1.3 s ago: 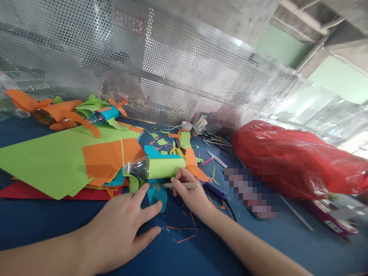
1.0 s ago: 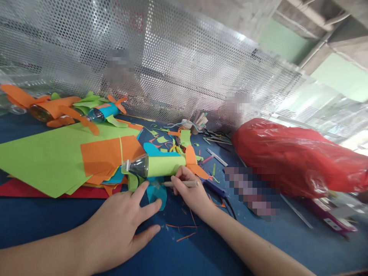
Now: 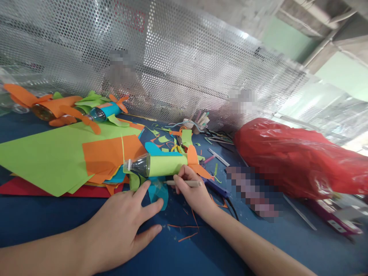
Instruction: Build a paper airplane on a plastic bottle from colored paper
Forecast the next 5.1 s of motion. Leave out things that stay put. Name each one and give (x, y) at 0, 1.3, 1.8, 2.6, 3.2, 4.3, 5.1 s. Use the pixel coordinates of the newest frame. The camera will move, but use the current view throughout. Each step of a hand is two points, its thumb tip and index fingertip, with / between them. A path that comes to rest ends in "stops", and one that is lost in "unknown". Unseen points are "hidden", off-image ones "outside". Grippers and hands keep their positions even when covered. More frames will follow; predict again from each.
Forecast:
right hand: (174, 175)/(180, 180) (171, 179)/(177, 181) (167, 181)/(175, 185) stops

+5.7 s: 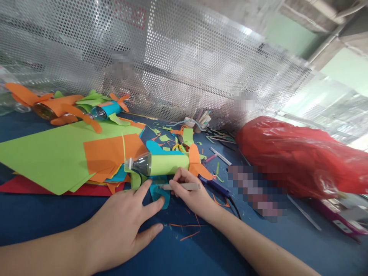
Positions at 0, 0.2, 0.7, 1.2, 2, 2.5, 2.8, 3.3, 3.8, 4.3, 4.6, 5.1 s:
left hand: (158, 222)/(162, 201) (159, 220)/(162, 200) (158, 221)/(163, 200) (158, 220)/(162, 201) (158, 224)/(164, 199) (158, 231)/(166, 204) stops

